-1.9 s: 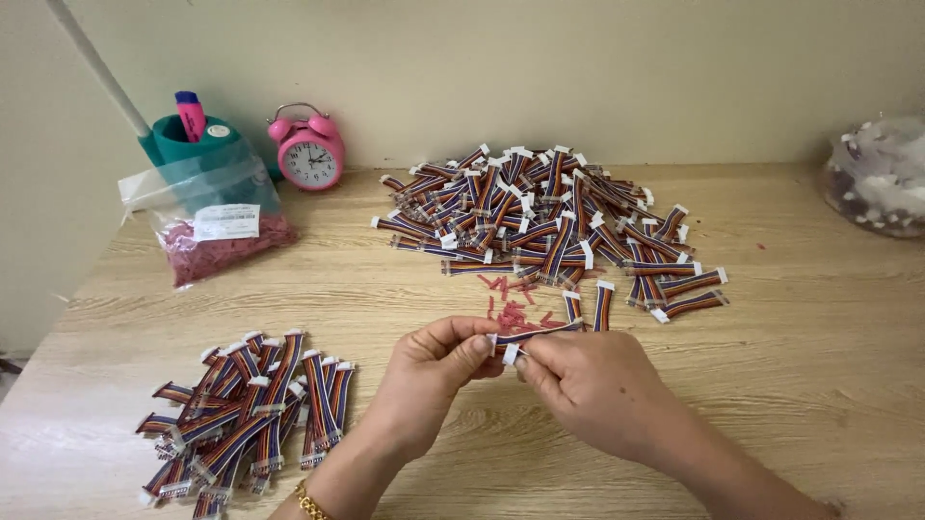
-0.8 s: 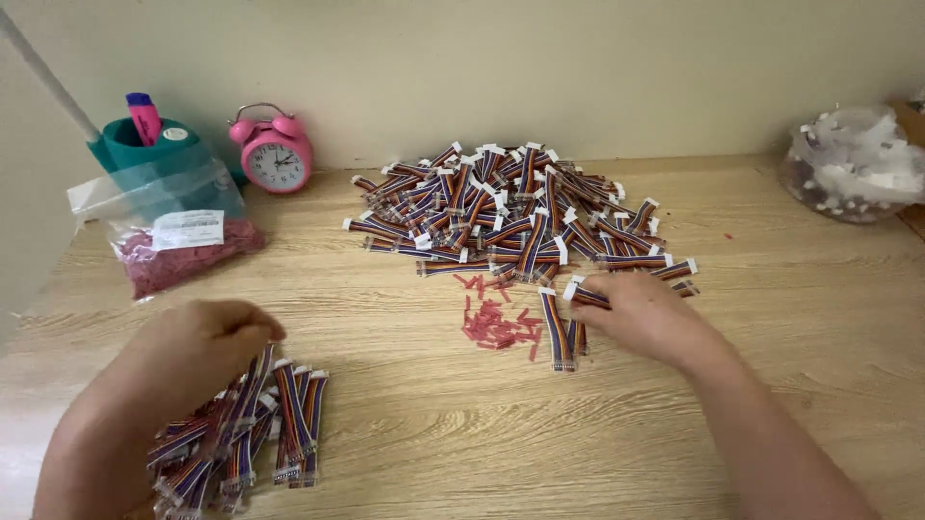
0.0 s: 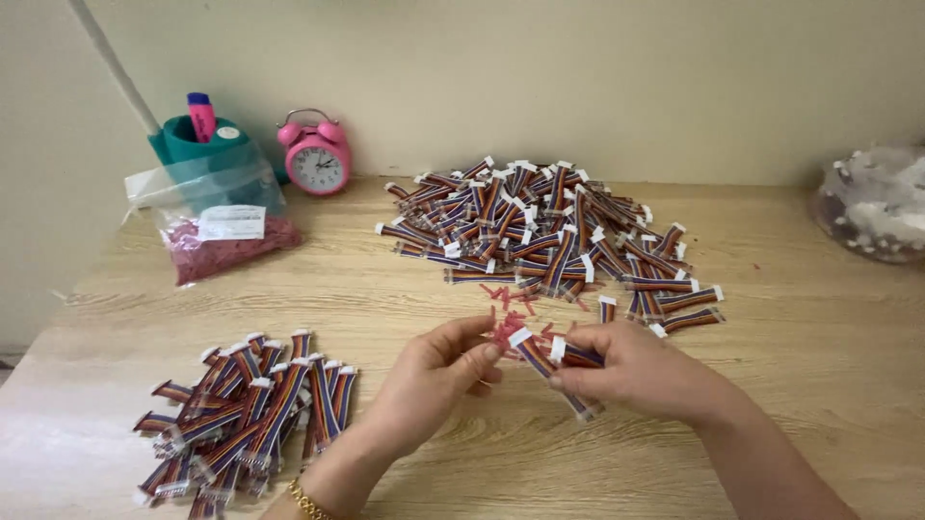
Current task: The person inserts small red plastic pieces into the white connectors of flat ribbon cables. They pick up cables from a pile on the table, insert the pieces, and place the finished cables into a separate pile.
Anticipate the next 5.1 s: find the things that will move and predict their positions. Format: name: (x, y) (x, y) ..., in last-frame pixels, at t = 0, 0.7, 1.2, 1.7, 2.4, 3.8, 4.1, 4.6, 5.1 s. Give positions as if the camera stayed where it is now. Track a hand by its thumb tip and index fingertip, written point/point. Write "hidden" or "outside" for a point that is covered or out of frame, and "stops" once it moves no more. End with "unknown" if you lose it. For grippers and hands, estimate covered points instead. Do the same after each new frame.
ribbon cable with white connector: (575, 354) (564, 350) (567, 351) (569, 358) (577, 340) (539, 389) (539, 383) (544, 370) (547, 357)
ribbon cable with white connector: (552, 373) (522, 364) (519, 368) (522, 367) (515, 396) (542, 426) (548, 425) (545, 420) (544, 405)
left hand: (496, 350)/(501, 325) (485, 346)/(500, 340) (491, 365)/(498, 351) (487, 367)/(489, 368) (476, 366)/(486, 371) (506, 371)/(513, 388) (508, 383)/(512, 387) (511, 386)/(508, 394) (515, 382)/(505, 396)
right hand: (550, 383)/(538, 368) (529, 384)/(526, 374) (536, 378)/(537, 372) (542, 385)/(551, 390) (564, 358)/(568, 365) (536, 386)/(521, 378) (541, 381)/(515, 379) (511, 390)/(512, 383) (517, 377)/(513, 381)

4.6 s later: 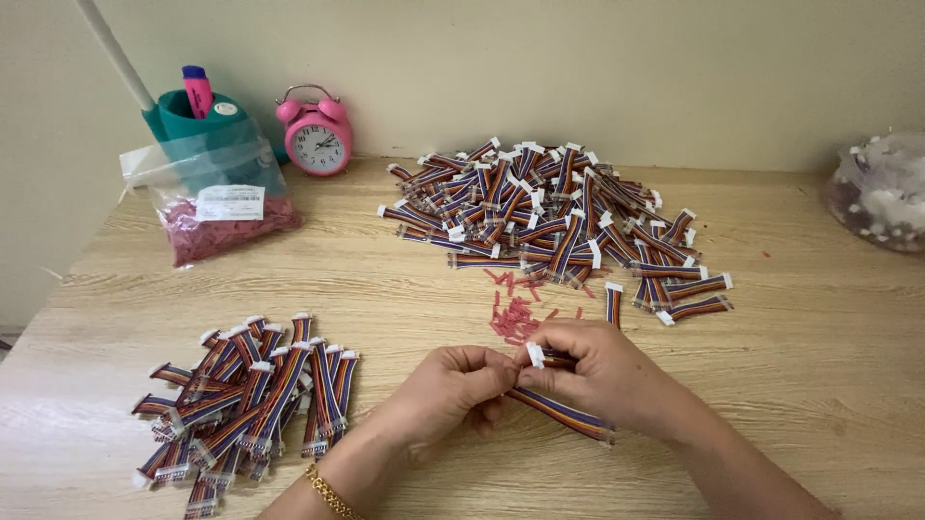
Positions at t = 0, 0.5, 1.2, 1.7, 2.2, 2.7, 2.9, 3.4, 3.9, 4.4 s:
ribbon cable with white connector: (558, 412) (556, 395) (547, 390) (530, 388) (515, 373) (517, 355) (516, 362) (518, 373) (514, 369) (512, 353)
small red plastic piece: hidden hidden hidden hidden (511, 346) (520, 355) (518, 363) (513, 371) (513, 368) (511, 351)
left hand: (517, 373)/(513, 382) (521, 369)/(510, 384) (513, 358)/(518, 373) (509, 354)/(514, 363) (511, 354)/(508, 369) (502, 357)/(499, 326) (502, 363)/(501, 331) (506, 369)/(505, 335) (501, 367)/(499, 330) (500, 354)/(503, 340)
right hand: (517, 378)/(518, 371) (523, 365)/(519, 369) (545, 364)/(528, 346) (543, 373)/(510, 363) (516, 380)/(509, 345) (520, 371)/(517, 342) (517, 377)/(517, 349) (556, 383)/(511, 356) (524, 377)/(510, 357) (565, 371)/(513, 341)

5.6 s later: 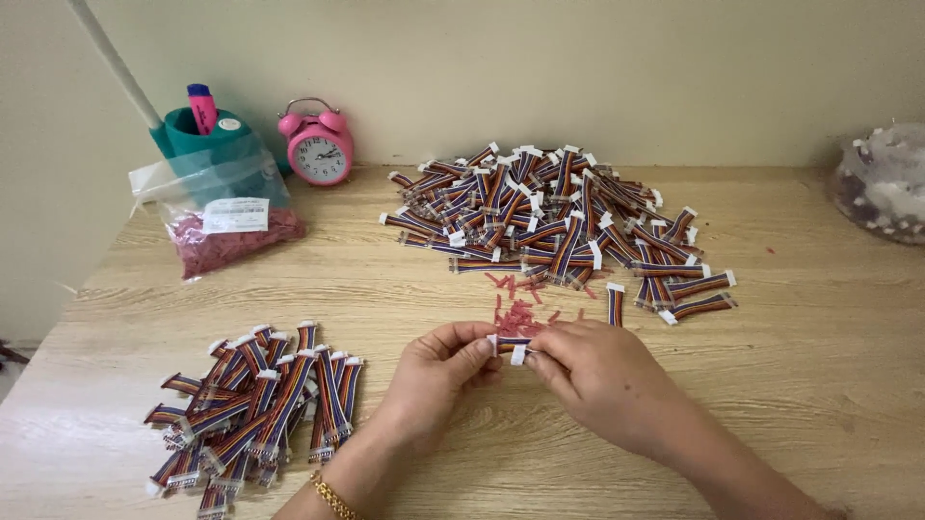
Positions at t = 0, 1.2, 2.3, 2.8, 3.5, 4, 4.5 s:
ribbon cable with white connector: (522, 355) (519, 359) (623, 306) (629, 299) (595, 317) (616, 296) (591, 316)
ribbon cable with white connector: (513, 344) (514, 348) (326, 395) stops
ribbon cable with white connector: (614, 305) (614, 305) (614, 305) (601, 296) (515, 348) (515, 322) (507, 330)
left hand: (490, 344)/(497, 334) (497, 353)/(504, 341) (306, 340)/(301, 359) (494, 352)/(502, 329) (478, 339)/(484, 336) (472, 327)/(478, 323) (470, 333)/(476, 320)
right hand: (534, 361)/(540, 366) (532, 362)/(541, 374) (588, 321)/(634, 328) (619, 321)/(631, 323) (556, 335)/(560, 298) (584, 305)/(578, 303) (573, 335)/(598, 344)

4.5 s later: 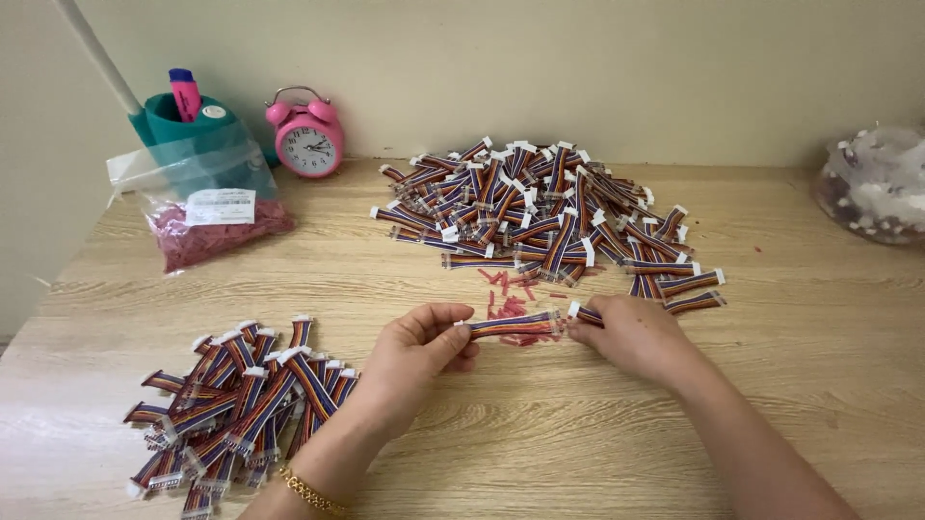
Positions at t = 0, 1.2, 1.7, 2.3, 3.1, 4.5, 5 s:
ribbon cable with white connector: (585, 313) (560, 335) (545, 354) (540, 358) (534, 355) (538, 363) (540, 364)
ribbon cable with white connector: (509, 326) (515, 354) (514, 362) (498, 369) (499, 357) (507, 352) (508, 351)
small red plastic piece: hidden (515, 338) (510, 341) (503, 345) stops
left hand: (465, 329)/(471, 316) (503, 354)/(511, 343) (517, 361)/(519, 358) (503, 348)/(504, 352) (490, 343)/(486, 329) (495, 353)/(493, 335) (498, 356)/(493, 339)
right hand: (567, 332)/(592, 341) (538, 350)/(519, 345) (528, 365)/(509, 351) (511, 371)/(504, 332) stops

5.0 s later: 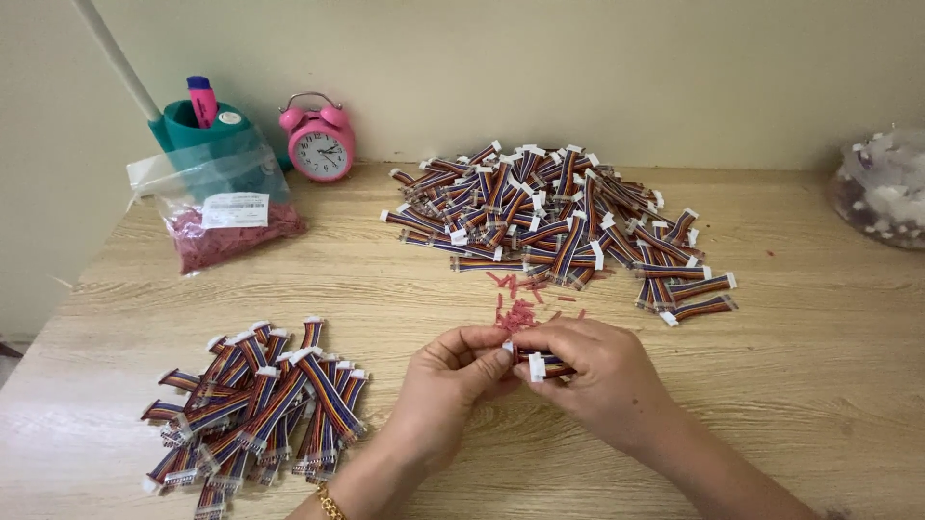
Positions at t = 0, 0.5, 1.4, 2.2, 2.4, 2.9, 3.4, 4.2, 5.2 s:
ribbon cable with white connector: (549, 367) (552, 369) (541, 359) (535, 361) (543, 345) (521, 354) (522, 359) (582, 277) (584, 230)
ribbon cable with white connector: (517, 352) (517, 356) (509, 352) (509, 351) (508, 339) (510, 346) (511, 354) (505, 334) (295, 381)
small red plastic piece: (515, 351) (514, 354) (513, 351) (508, 349) (494, 339) hidden hidden hidden hidden
left hand: (507, 358)/(502, 341) (505, 360)/(496, 342) (495, 355)/(493, 335) (501, 353)/(500, 334) (486, 341)/(486, 325) (504, 352)/(511, 336) (507, 361)/(511, 344) (452, 320)/(460, 298) (460, 325)/(464, 320)
right hand: (518, 371)/(513, 341) (532, 372)/(515, 344) (517, 371)/(511, 343) (529, 373)/(508, 334) (520, 371)/(514, 318) (531, 363)/(554, 377) (527, 365)/(561, 385) (591, 300)/(574, 295) (553, 234)/(596, 235)

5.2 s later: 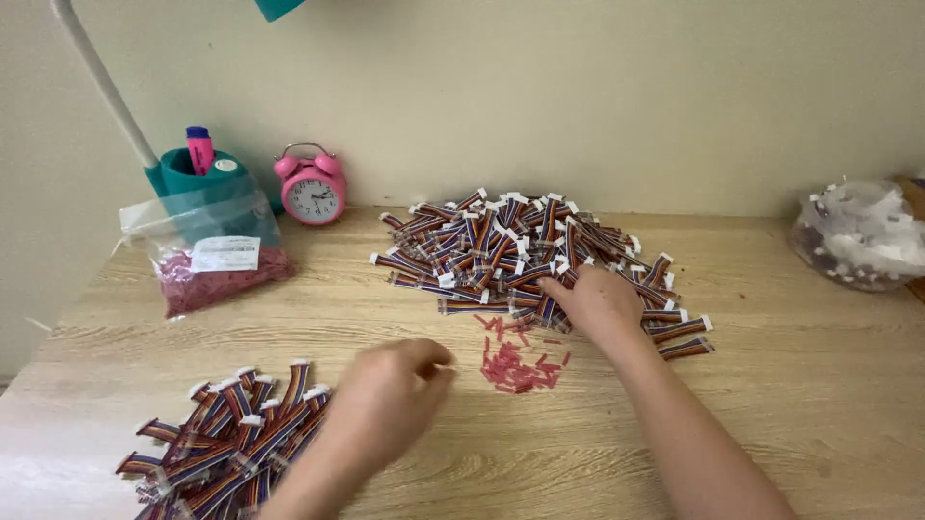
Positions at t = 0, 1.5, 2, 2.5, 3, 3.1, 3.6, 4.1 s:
ribbon cable with white connector: (567, 274) (567, 333) (570, 347) (569, 324) (549, 318) (546, 322) (529, 338) (530, 345)
ribbon cable with white connector: (549, 300) (475, 313) (480, 321) (478, 338) (516, 368) (516, 369) (503, 365) (520, 384)
left hand: (448, 371)/(451, 365) (428, 318)/(433, 305) (435, 322)/(441, 309) (437, 331)/(443, 315) (501, 354)/(506, 353) (498, 352)/(505, 354) (488, 348)/(493, 357) (495, 356)/(502, 366)
right hand: (537, 278)/(578, 278) (566, 359)/(570, 344) (568, 368)/(567, 357) (559, 341)/(562, 338) (511, 347)/(507, 334) (503, 351)/(499, 338) (503, 353)/(495, 355) (534, 361)/(503, 340)

